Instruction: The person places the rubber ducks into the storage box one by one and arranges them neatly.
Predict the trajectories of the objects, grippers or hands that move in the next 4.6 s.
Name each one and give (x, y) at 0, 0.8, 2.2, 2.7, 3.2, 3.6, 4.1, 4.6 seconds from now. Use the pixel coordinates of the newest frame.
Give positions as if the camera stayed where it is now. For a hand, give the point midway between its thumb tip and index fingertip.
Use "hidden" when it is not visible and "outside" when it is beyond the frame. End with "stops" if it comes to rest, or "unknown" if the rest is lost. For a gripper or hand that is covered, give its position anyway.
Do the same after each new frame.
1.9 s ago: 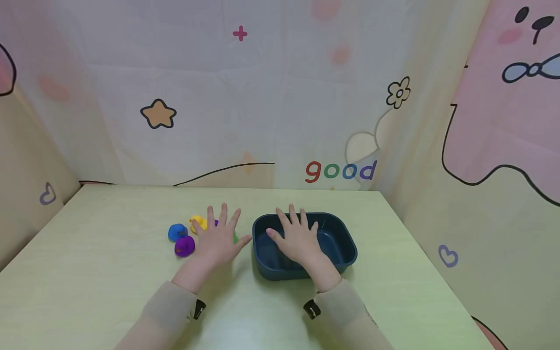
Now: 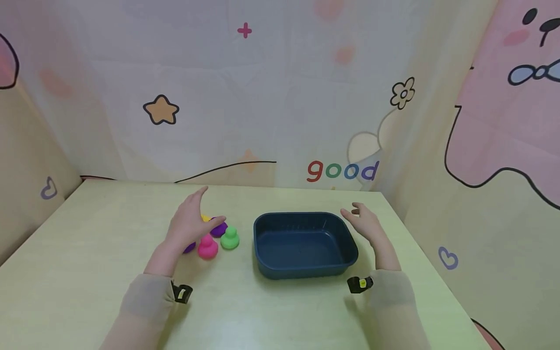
left hand: (222, 200) (201, 198) (183, 208) (185, 214) (189, 220) (193, 222) (193, 221) (188, 215)
right hand: (345, 205) (343, 222) (342, 226) stops

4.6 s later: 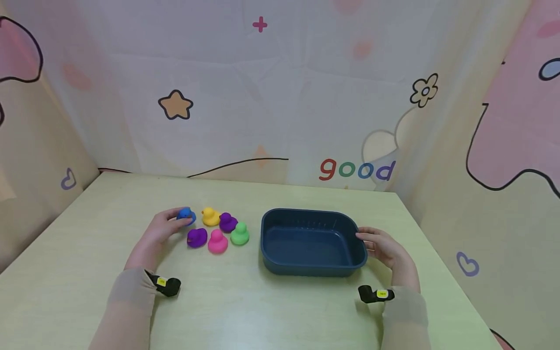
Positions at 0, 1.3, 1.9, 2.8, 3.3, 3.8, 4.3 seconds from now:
blue rubber duck: (186, 215) (184, 207) (191, 207) (217, 205) (251, 199) (286, 203) (316, 211)
left hand: (200, 211) (196, 202) (202, 203) (227, 201) (258, 196) (292, 200) (322, 208)

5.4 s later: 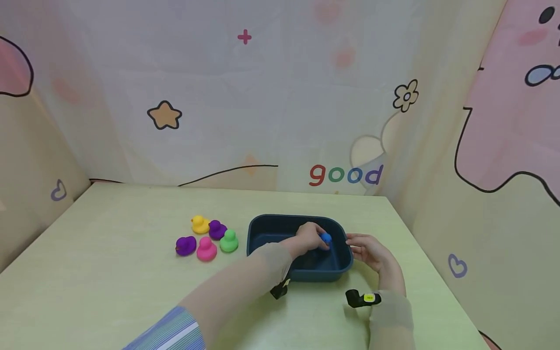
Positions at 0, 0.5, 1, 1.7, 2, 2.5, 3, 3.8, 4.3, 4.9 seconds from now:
left hand: (328, 238) (328, 242) (321, 235) (305, 219) (291, 210) (263, 201) (231, 197) (197, 209) (194, 224) (195, 236)

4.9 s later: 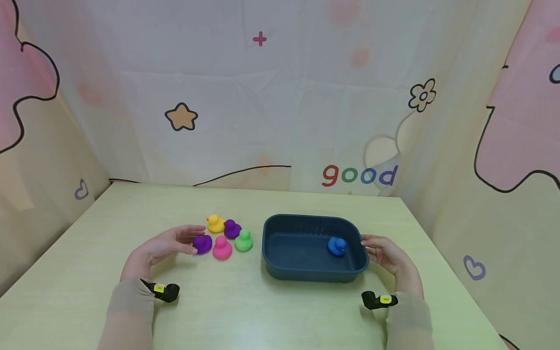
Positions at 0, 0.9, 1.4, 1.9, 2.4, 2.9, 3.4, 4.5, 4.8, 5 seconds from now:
purple rubber duck: (202, 244) (203, 244) (201, 240) (196, 230) (193, 226) (193, 221) (197, 218) (242, 205) (264, 205) (282, 207)
left hand: (211, 235) (214, 240) (212, 236) (208, 226) (205, 220) (204, 215) (208, 213) (249, 202) (271, 202) (287, 204)

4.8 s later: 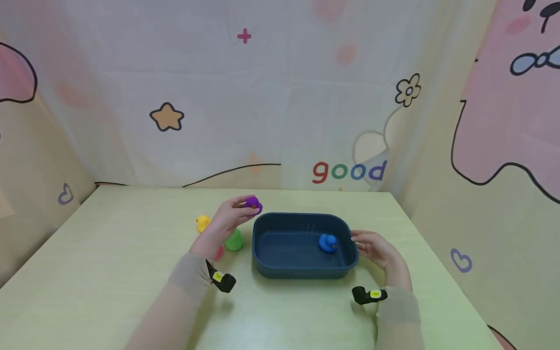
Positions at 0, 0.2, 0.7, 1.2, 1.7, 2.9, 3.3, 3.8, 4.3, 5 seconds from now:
purple rubber duck: (253, 204) (272, 205) (299, 215) (310, 223) (312, 230) (311, 240) stops
left hand: (261, 201) (277, 202) (306, 211) (316, 221) (317, 228) (313, 239) (313, 237) (291, 221) (249, 204) (215, 204)

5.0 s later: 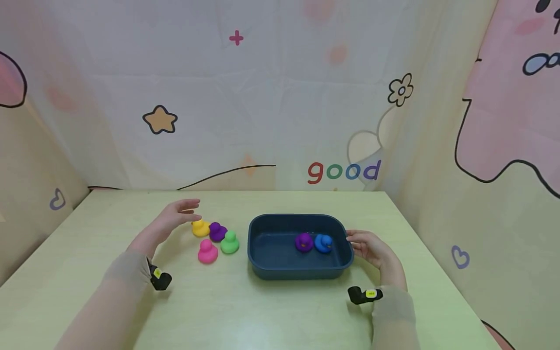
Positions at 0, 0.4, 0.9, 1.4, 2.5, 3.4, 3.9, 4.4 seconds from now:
left hand: (210, 206) (208, 213) (209, 218) (211, 221) (205, 217) (205, 223) (205, 224) (203, 219)

